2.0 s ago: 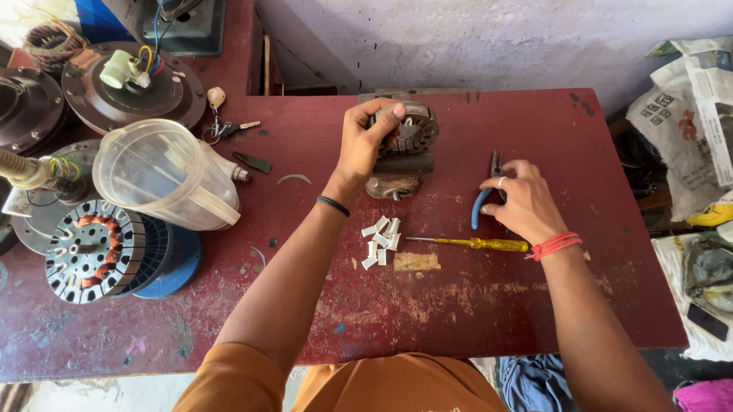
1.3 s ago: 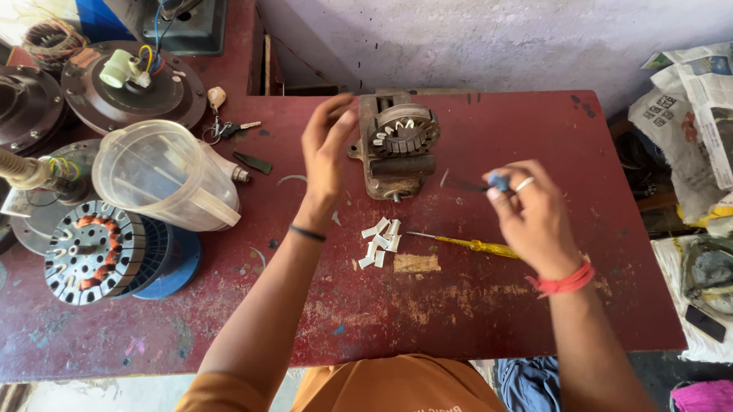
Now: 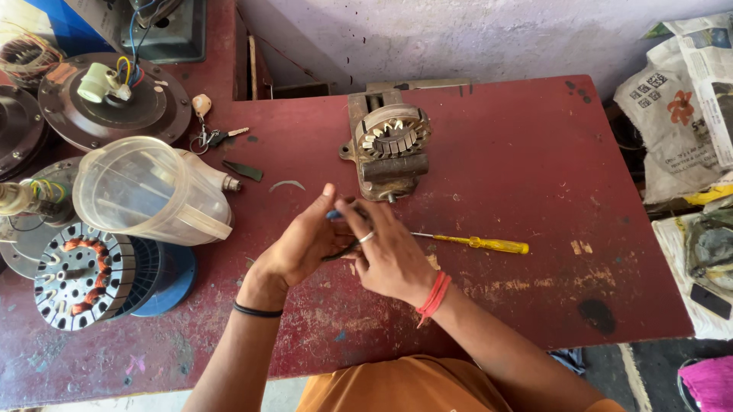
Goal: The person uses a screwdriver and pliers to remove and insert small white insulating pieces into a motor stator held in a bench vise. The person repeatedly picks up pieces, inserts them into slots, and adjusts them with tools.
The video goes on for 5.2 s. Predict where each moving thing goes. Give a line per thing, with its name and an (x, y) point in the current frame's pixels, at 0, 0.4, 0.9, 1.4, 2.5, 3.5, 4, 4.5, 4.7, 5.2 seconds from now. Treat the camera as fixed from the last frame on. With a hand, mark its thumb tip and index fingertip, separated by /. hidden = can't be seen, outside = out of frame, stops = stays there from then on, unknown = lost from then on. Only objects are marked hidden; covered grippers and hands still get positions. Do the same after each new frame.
blue-handled needle-nose pliers: (345, 228) (389, 233) (333, 267) (281, 233) (254, 240) stops
yellow screwdriver: (472, 241) (472, 241) (472, 241) (472, 246) (471, 237) (435, 265) (419, 278) (419, 248) (417, 247) (408, 235)
small white insulating piece: hidden hidden hidden (355, 227) (331, 214) (333, 215) (328, 219) (332, 218) stops
bunch of white insulating pieces: (371, 255) (371, 255) (371, 255) (371, 255) (360, 244) (399, 223) stops
left hand: (324, 190)/(367, 211) (366, 244)/(382, 207) (347, 226)/(362, 230) (291, 236)/(275, 206) (328, 215)/(330, 206) (332, 216)/(333, 207) (326, 217)/(329, 208) (332, 218)/(329, 209) stops
right hand: (352, 256)/(343, 202) (386, 238)/(392, 216) (341, 267)/(330, 258) (413, 242)/(407, 222) (355, 261)/(358, 241) (413, 213)/(404, 202) (391, 228)/(382, 230) (367, 220)/(361, 212) (363, 223)/(359, 215) (357, 224)/(352, 217)

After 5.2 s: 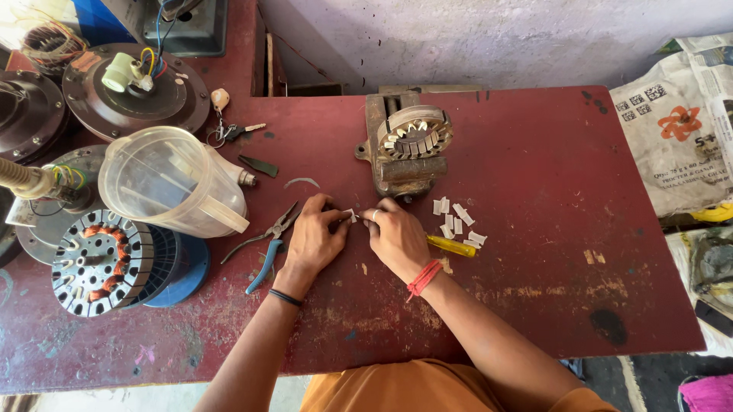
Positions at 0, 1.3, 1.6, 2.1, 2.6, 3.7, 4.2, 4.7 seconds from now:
yellow screwdriver: (424, 237) (422, 230) (422, 235) (524, 228) (484, 241) (410, 242) stops
left hand: (347, 222)/(347, 212) (346, 232)/(348, 210) (350, 228)/(349, 211) (345, 220)/(344, 211) (339, 224)/(337, 211) (338, 217)/(327, 202) stops
right hand: (374, 224)/(368, 217) (380, 232)/(368, 224) (376, 234)/(365, 230) (474, 184)/(473, 183) (429, 207)/(428, 198) (355, 228)/(356, 221) (353, 224)/(358, 219) (354, 220)/(360, 214)

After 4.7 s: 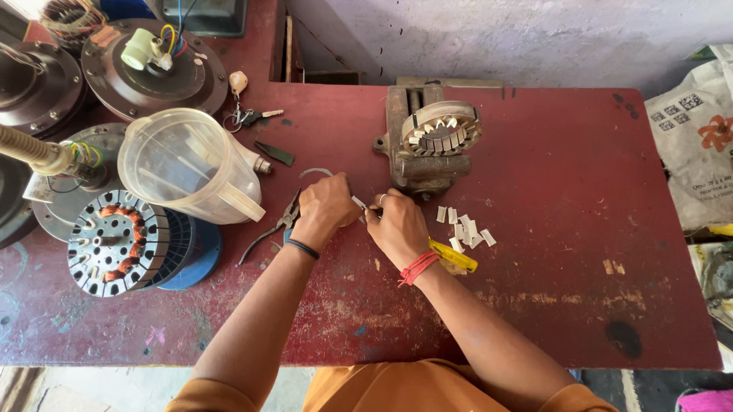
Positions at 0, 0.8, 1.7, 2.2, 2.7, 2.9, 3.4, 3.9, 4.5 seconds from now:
yellow screwdriver: (426, 240) (434, 254) (424, 248) (423, 246) (423, 247) (418, 245) (420, 242) (419, 243) (435, 229)
left hand: (361, 206)/(341, 188) (356, 214)/(349, 205) (355, 216)/(359, 205) stops
right hand: (370, 212)/(376, 207) (384, 215)/(388, 213) (378, 217)/(378, 214) (378, 217)/(373, 212) (381, 223)/(371, 209) (380, 228)/(374, 222) (380, 215)/(374, 208) (382, 223)/(375, 216) (378, 218)/(379, 216)

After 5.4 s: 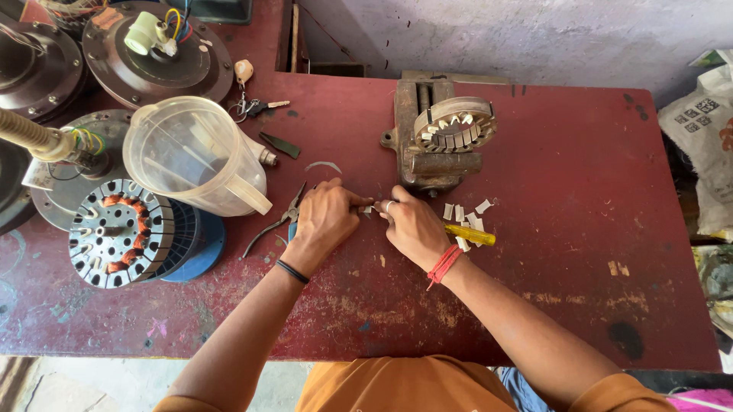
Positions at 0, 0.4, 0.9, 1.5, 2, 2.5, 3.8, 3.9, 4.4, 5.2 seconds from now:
yellow screwdriver: (438, 225) (440, 225) (441, 232) (439, 230) (436, 225) (435, 227) (438, 247) stops
small white insulating piece: (368, 209) (368, 209) (364, 207) (359, 208) (358, 206) (359, 206) (360, 201) (365, 200) (401, 206) (411, 196)
left hand: (356, 208)/(368, 199) (356, 206)/(368, 198) (359, 211)/(359, 193) (362, 214)/(356, 199) (361, 212)/(357, 197) (361, 212)/(357, 198) (357, 197)/(354, 189) (363, 194)/(358, 183) (395, 193)/(394, 189) (407, 196)/(402, 184)
right hand: (395, 223)/(386, 215) (398, 226)/(388, 220) (387, 219)/(385, 212) (384, 221)/(384, 213) (382, 219)/(382, 212) (388, 224)/(386, 220) (382, 241)/(384, 239) (377, 244)/(379, 239) (404, 213)/(406, 202) (416, 212)/(416, 187)

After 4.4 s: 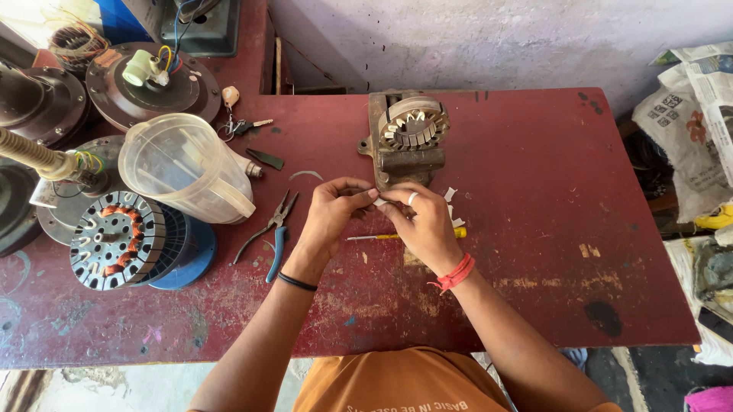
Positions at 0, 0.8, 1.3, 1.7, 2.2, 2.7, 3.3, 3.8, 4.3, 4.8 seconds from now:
small white insulating piece: (379, 200) (388, 191) (393, 191) (399, 191) (399, 191) (398, 199) (402, 184) (402, 180) (396, 147) (393, 140)
left hand: (374, 190)/(374, 188) (384, 192)/(380, 182) (384, 193)/(388, 170) (388, 190)/(395, 175) (387, 189)/(396, 175) (392, 198)/(385, 179) (394, 186)/(391, 167) (392, 176)/(394, 170) (380, 150)/(369, 115) (386, 146)/(384, 122)
right hand: (381, 205)/(382, 195) (393, 205)/(391, 182) (389, 205)/(387, 178) (394, 206)/(398, 180) (393, 205)/(401, 181) (395, 215)/(397, 197) (409, 196)/(410, 183) (406, 188)/(405, 172) (399, 154)/(399, 148) (395, 150)/(395, 145)

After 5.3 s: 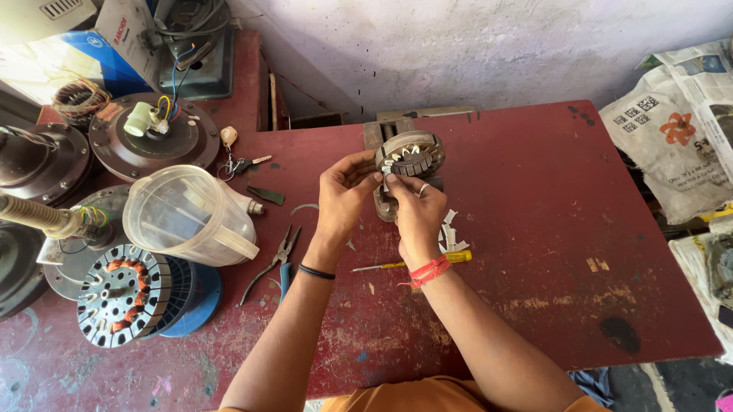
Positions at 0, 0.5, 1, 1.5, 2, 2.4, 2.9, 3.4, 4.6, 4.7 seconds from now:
left hand: (380, 174)/(377, 153) (379, 180)/(375, 152) (387, 190)/(376, 151) (385, 188)/(375, 152) (384, 181)/(374, 152) (386, 179)/(376, 153) (387, 177)/(377, 152) (384, 180)/(383, 148) (387, 189)/(359, 152) (380, 201)/(360, 181)
right hand: (393, 176)/(389, 174) (388, 171)/(389, 177) (391, 173)/(396, 174) (393, 185)/(395, 170) (397, 187)/(402, 173) (407, 191)/(412, 180) (422, 199)/(426, 189) (387, 196)/(391, 174) (453, 236)/(451, 224) (452, 238)/(451, 226)

